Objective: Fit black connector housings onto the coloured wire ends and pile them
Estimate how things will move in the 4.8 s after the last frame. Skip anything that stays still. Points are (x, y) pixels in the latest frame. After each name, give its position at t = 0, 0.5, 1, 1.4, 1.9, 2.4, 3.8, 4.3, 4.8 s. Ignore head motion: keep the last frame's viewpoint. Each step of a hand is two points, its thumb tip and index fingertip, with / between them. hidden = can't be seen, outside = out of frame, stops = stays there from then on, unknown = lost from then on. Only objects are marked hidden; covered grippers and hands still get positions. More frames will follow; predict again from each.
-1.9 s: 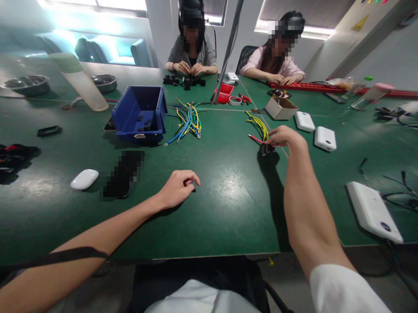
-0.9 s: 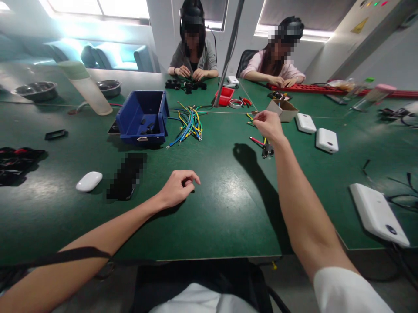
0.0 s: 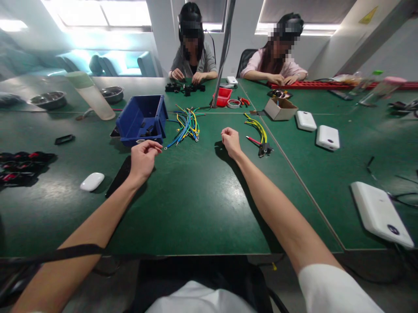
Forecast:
black connector housing: hidden hidden hidden hidden (141, 119) (148, 127) (175, 176) (179, 186) (187, 188)
left hand: (156, 151)/(162, 148) (152, 134)/(152, 130) (152, 132)/(153, 132) (155, 126)/(147, 128) (142, 117)/(144, 120) (151, 127)/(155, 126) (183, 178)/(185, 176) (181, 191)/(186, 191) (182, 191)/(192, 192)
right hand: (222, 136)/(224, 135) (223, 134)/(225, 135) (222, 133)/(221, 136) (222, 134)/(220, 136) (221, 134)/(220, 136) (221, 134)/(220, 137) (220, 138)/(218, 137) (220, 137)/(218, 136) (207, 129)/(208, 132)

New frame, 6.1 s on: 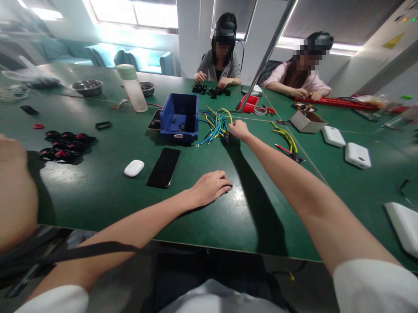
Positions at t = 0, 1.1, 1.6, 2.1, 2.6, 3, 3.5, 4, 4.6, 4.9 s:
yellow-green wire: hidden (263, 140) (264, 151) (268, 153) (280, 152) (284, 155) (289, 157) (289, 158) (291, 158) (292, 158)
left hand: (231, 189)/(232, 188) (229, 182)/(229, 182) (231, 182)/(233, 180) (233, 182)/(232, 179) stops
right hand: (230, 126)/(231, 131) (250, 155)/(252, 161) (248, 167)/(249, 170) (250, 169)/(251, 171) (249, 171)/(253, 171) (248, 171)/(252, 172) (248, 173)/(252, 174) stops

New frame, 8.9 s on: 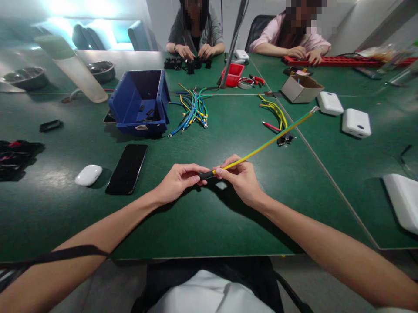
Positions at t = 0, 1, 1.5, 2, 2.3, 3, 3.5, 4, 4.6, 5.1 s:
yellow-green wire: (266, 144) (267, 146) (268, 149) (272, 152) (264, 150) (267, 150) (265, 151) (263, 149) stops
right hand: (216, 171)/(223, 170) (216, 173)/(222, 172) (215, 174)/(222, 173) (215, 171)/(220, 172) (220, 165)/(220, 171) (216, 168)/(215, 172) stops

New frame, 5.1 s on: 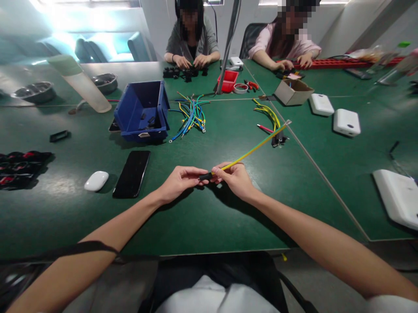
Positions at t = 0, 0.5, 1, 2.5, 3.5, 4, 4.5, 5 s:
yellow-green wire: (253, 150) (251, 147) (244, 142) (234, 115) (235, 114) (236, 113) (240, 115) (270, 116)
black connector housing: (205, 177) (207, 176) (211, 174) (217, 150) (217, 149) (218, 150) (220, 150) (248, 151)
left hand: (203, 182)/(208, 173) (204, 177)/(208, 173) (208, 175)/(210, 172) (216, 156)/(217, 149) (214, 156)/(217, 150) (215, 155)/(218, 150) (213, 157)/(218, 150) (213, 158)/(219, 155)
right hand: (211, 170)/(211, 173) (214, 167)/(212, 168) (216, 164)/(220, 155) (220, 138)/(223, 126) (221, 137)/(222, 126) (220, 138)/(223, 127) (223, 137)/(228, 126) (250, 138)/(258, 127)

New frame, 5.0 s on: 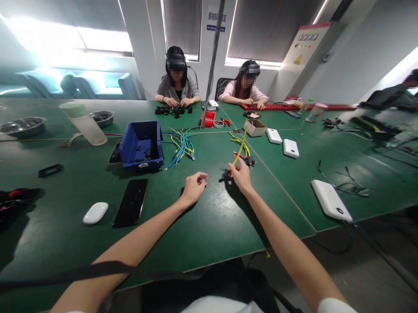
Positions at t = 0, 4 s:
black connector housing: (229, 174) (251, 163)

